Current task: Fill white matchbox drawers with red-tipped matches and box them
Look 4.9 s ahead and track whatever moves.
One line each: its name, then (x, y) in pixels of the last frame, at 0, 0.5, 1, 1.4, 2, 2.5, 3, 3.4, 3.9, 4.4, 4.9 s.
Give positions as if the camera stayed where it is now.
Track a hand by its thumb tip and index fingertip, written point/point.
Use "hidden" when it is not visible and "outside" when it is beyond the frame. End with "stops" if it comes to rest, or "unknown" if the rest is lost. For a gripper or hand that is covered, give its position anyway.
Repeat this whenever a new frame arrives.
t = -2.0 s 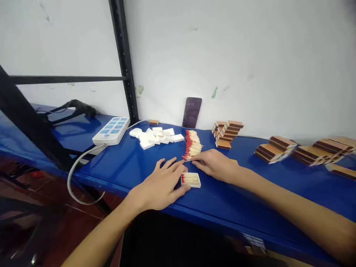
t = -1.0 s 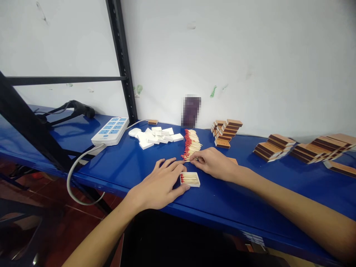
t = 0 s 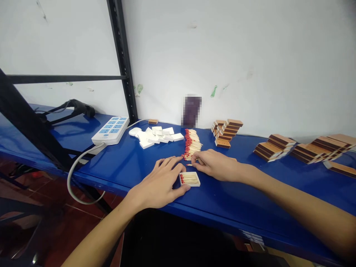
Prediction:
red-tipped match: hidden (177, 250) (177, 250) (165, 235) (180, 211) (202, 177) (193, 152) (189, 154) (190, 158) (194, 167) (190, 176)
left hand: (191, 187)/(187, 176) (191, 188)/(188, 177) (190, 187)/(190, 175) (190, 188)/(197, 169) (190, 189)/(198, 176) (186, 185)/(191, 165) (185, 184)/(187, 165) (183, 182)/(187, 168) (185, 184)/(188, 169) (186, 184)/(187, 171) (187, 184)/(186, 175)
right hand: (194, 164)/(196, 167) (195, 165)/(196, 170) (188, 257)/(175, 251) (169, 229)/(166, 223) (167, 248)/(169, 243) (210, 190)/(203, 194) (202, 157)/(199, 158) (200, 156)/(199, 159) (201, 158)/(202, 161) (205, 171)/(208, 175) (199, 179)/(203, 183)

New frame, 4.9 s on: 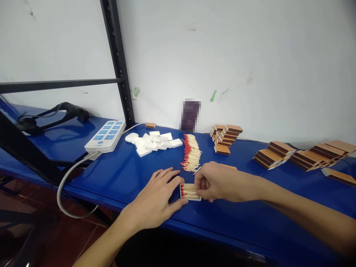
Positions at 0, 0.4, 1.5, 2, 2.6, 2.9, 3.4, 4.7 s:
red-tipped match: hidden hidden (192, 170) (194, 181) (189, 190) hidden hidden hidden
red-tipped match: hidden hidden hidden hidden (190, 172) (191, 172) (191, 180) hidden
right hand: (201, 194)/(204, 199) (196, 194)/(194, 195) (199, 169)/(198, 172) (201, 181)/(205, 185) (197, 182)/(201, 188) (196, 171)/(198, 176) (197, 180)/(202, 185) (194, 173)/(194, 175)

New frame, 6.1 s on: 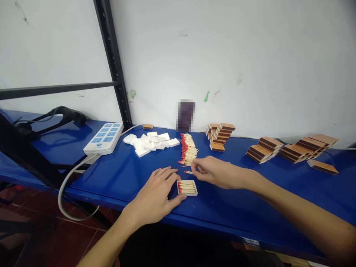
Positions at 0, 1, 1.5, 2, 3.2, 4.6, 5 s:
brown matchbox sleeve: hidden (224, 170) (206, 191) (200, 192) (213, 182) hidden hidden
brown matchbox sleeve: hidden hidden hidden hidden hidden (227, 125) (228, 158)
left hand: (186, 196)/(182, 184) (185, 194)/(189, 181) (185, 194)/(188, 190) (187, 199)/(191, 185) (191, 208)/(189, 172) (163, 141)/(161, 137) (162, 140)/(162, 137)
right hand: (193, 173)/(199, 177) (228, 176)/(219, 167) (208, 198)/(201, 187) (204, 199)/(195, 187) (220, 190)/(210, 179) (228, 130)/(221, 123) (229, 166)/(221, 151)

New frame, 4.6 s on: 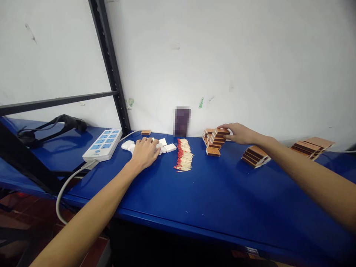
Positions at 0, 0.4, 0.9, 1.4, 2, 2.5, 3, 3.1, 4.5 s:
brown matchbox sleeve: (222, 131) (222, 165) (223, 168) (224, 173) stops
red-tipped match: hidden hidden hidden (184, 171) (183, 176) (185, 178) (192, 179) (191, 179) (201, 185)
left hand: (160, 148)/(158, 143) (159, 146)/(159, 144) (184, 186)/(183, 196) (169, 184)/(169, 194) (170, 188)/(159, 200) (175, 209)/(174, 214) (182, 203)/(178, 192) (180, 203)/(175, 192) (179, 204)/(175, 191)
right hand: (223, 135)/(217, 129) (224, 172)/(216, 157) (198, 173)/(198, 171) (189, 173)/(187, 174) (190, 175)/(189, 179) (190, 176)/(191, 180) (196, 175)/(196, 178) (196, 177)/(195, 179) (205, 186)/(207, 189)

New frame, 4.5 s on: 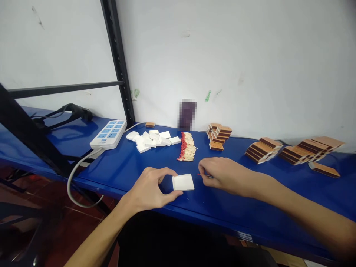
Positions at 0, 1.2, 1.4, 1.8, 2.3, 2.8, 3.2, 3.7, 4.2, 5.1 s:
red-tipped match: (202, 175) (179, 181) (180, 187) hidden hidden hidden hidden hidden hidden hidden
small bunch of red-tipped matches: hidden hidden hidden (181, 161) (183, 165) (183, 173) (179, 179) (181, 182) (179, 185) (181, 188)
right hand: (206, 176)/(208, 179) (189, 160)/(191, 164) (189, 161)/(191, 164) (187, 161)/(188, 164) (190, 167)/(193, 169) (192, 177)/(192, 179) (189, 182)/(190, 184) (183, 181)/(181, 181) (183, 186)/(183, 190) (180, 179)/(179, 179)

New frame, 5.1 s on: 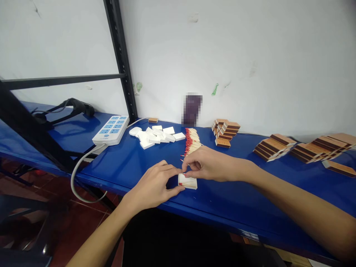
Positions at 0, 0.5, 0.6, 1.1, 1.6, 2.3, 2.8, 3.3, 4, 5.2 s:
red-tipped match: hidden (185, 163) (186, 163) (190, 168) (185, 179) hidden hidden hidden hidden hidden
red-tipped match: hidden hidden hidden hidden hidden (191, 160) (190, 163) (185, 177) hidden hidden
left hand: (185, 188)/(186, 177) (181, 182)/(186, 171) (180, 181)/(185, 171) (183, 186)/(185, 175) stops
right hand: (187, 177)/(185, 177) (190, 160)/(189, 162) (189, 162)/(189, 165) (195, 171)/(196, 172) (196, 181)/(198, 182) (201, 158)/(201, 161) (199, 165)/(201, 167) (197, 182)/(197, 182) (198, 160)/(198, 161) (203, 158)/(200, 157)

